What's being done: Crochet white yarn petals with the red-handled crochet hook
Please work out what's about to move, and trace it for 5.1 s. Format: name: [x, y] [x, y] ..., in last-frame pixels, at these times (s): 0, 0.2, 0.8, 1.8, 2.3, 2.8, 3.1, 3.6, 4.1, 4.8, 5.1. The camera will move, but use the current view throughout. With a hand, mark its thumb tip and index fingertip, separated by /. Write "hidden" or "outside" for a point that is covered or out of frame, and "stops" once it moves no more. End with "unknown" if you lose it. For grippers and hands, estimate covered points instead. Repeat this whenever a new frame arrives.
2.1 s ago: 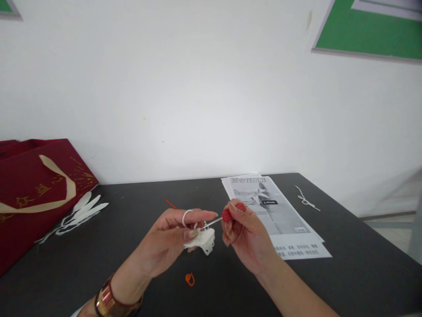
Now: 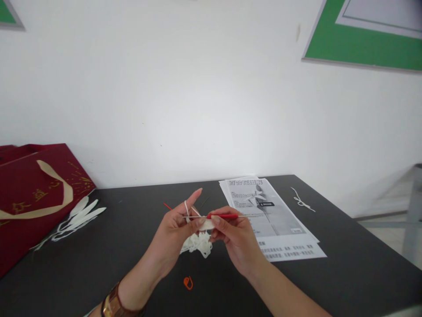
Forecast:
red-handled crochet hook: [219, 216] [223, 216] [220, 220] [214, 215] [218, 219] [220, 217] [219, 212] [224, 218] [225, 225] [226, 214] [231, 215]
white crocheted petal in progress: [206, 225] [208, 222] [205, 228] [206, 224] [203, 227] [204, 223] [207, 224] [203, 219] [200, 219] [210, 235] [212, 242]
left hand: [206, 216]/[201, 191] [204, 215]/[200, 189] [208, 223]/[202, 188] [208, 221]/[195, 187] [208, 222]/[193, 189] [208, 220]/[188, 185] [209, 220]/[183, 184] [206, 215]/[179, 185] [202, 220]/[193, 189] [207, 236]/[200, 194] [209, 242]/[205, 201]
right hand: [213, 216]/[212, 216] [216, 215]/[217, 215] [210, 224]/[212, 220] [217, 209]/[210, 210] [206, 225]/[208, 216] [211, 220]/[212, 213] [221, 206]/[216, 208] [216, 215]/[213, 215] [215, 225]/[210, 220] [229, 205]/[227, 215] [232, 205]/[231, 215]

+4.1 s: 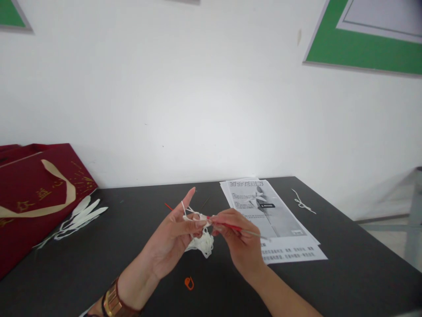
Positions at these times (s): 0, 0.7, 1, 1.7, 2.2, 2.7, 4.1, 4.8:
red-handled crochet hook: [226, 225] [227, 215] [233, 216] [240, 215] [242, 223] [222, 240] [216, 244] [228, 224]
white crocheted petal in progress: [202, 219] [211, 235] [213, 243] [212, 243] [208, 238] [202, 222] [197, 208] [197, 210]
left hand: [204, 221]/[194, 189] [209, 236]/[202, 195] [211, 242]/[206, 201] [211, 241]/[204, 202] [209, 236]/[198, 202] [202, 220]/[188, 196] [199, 208]/[183, 189] [194, 208]/[187, 184]
right hand: [217, 225]/[212, 220] [230, 206]/[228, 215] [234, 206]/[233, 216] [239, 209]/[237, 216] [231, 225]/[230, 232] [214, 238]/[208, 239] [212, 235]/[202, 229] [220, 221]/[217, 224]

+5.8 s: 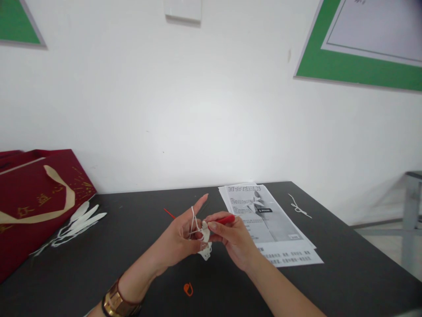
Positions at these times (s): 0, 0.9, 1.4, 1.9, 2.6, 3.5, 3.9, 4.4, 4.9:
red-handled crochet hook: [222, 221] [232, 219] [236, 220] [237, 214] [242, 213] [243, 217] [240, 223] [231, 218] [225, 215]
white crocheted petal in progress: [205, 231] [208, 223] [209, 225] [212, 226] [217, 226] [215, 234] [213, 219] [205, 218] [205, 218]
loose bundle of white yarn: [204, 252] [204, 252] [204, 252] [182, 243] [200, 245] [182, 244] stops
left hand: [210, 243]/[204, 196] [197, 207]/[191, 228] [199, 209]/[188, 229] [174, 202]/[175, 201] [199, 193]/[219, 204] [194, 198]/[210, 210] [216, 216]/[206, 190] [208, 212]/[196, 192] [210, 212]/[197, 194]
right hand: [209, 224]/[208, 221] [217, 219]/[218, 217] [218, 221]/[221, 218] [222, 220]/[226, 214] [226, 218]/[230, 212] [224, 225]/[230, 218] [220, 221]/[223, 217] [216, 218]/[218, 214] [221, 210]/[215, 209]

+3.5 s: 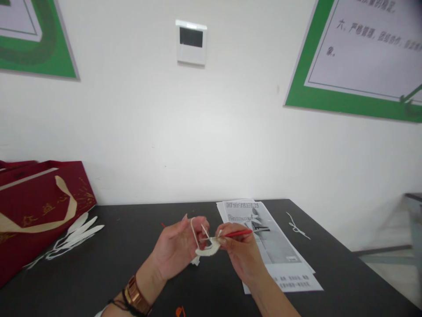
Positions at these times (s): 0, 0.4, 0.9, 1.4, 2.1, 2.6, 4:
red-handled crochet hook: [237, 233] [234, 240] [227, 234] [220, 231] [219, 227] [219, 226] [229, 227]
white crocheted petal in progress: [210, 250] [209, 234] [201, 233] [202, 234] [200, 232] [202, 233] [206, 241]
left hand: [192, 213]/[206, 225] [212, 231]/[203, 205] [205, 227]/[194, 207] [207, 228]/[195, 209] [204, 227]/[186, 205] [204, 227]/[184, 205] [210, 236]/[192, 208]
right hand: [219, 241]/[225, 234] [216, 236]/[218, 233] [212, 234]/[214, 229] [217, 226]/[212, 225] [221, 222]/[217, 224] [222, 221]/[218, 223] [233, 220]/[230, 226]

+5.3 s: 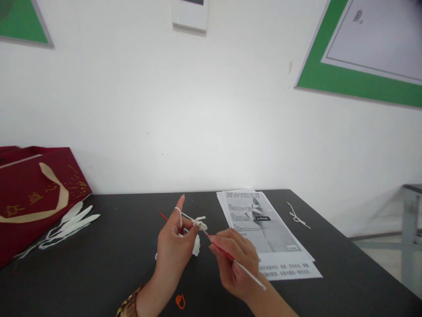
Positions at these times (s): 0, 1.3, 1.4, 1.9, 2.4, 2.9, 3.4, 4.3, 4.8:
red-handled crochet hook: [224, 251] [224, 236] [225, 232] [214, 251] [222, 237] [213, 249] [220, 241] stops
white crocheted petal in progress: [198, 223] [196, 218] [195, 217] [198, 218] [195, 217] [197, 217] [195, 217] [199, 215] [200, 214]
left hand: [201, 221]/[182, 198] [196, 216]/[174, 195] [196, 217]/[175, 195] [199, 217]/[191, 201] [195, 215]/[176, 188] [195, 217]/[167, 187] [195, 216]/[178, 182] [191, 209]/[175, 184] [193, 224]/[186, 190]
right hand: [216, 247]/[209, 241] [216, 235]/[212, 230] [218, 231]/[214, 227] [212, 248]/[199, 237] [216, 235]/[207, 229] [213, 251]/[201, 241] [214, 242]/[204, 238] [219, 241]/[206, 236] [219, 242]/[205, 235]

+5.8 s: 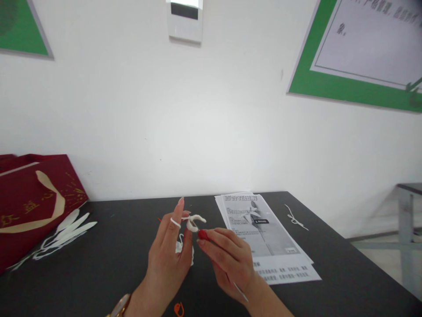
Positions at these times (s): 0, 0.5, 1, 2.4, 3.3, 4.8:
red-handled crochet hook: [212, 250] [211, 250] [211, 250] [214, 255] [241, 238] [232, 226]
white crocheted petal in progress: [194, 220] [193, 220] [192, 219] [193, 219] [204, 250] [204, 246]
left hand: [188, 225]/[183, 198] [188, 224]/[180, 197] [188, 223]/[181, 202] [196, 220]/[169, 190] [204, 256]/[202, 210] [204, 251]/[200, 203]
right hand: [212, 252]/[198, 242] [211, 252]/[197, 243] [211, 254]/[196, 243] [209, 254]/[200, 243] [240, 233]/[232, 242] [235, 213]/[229, 224]

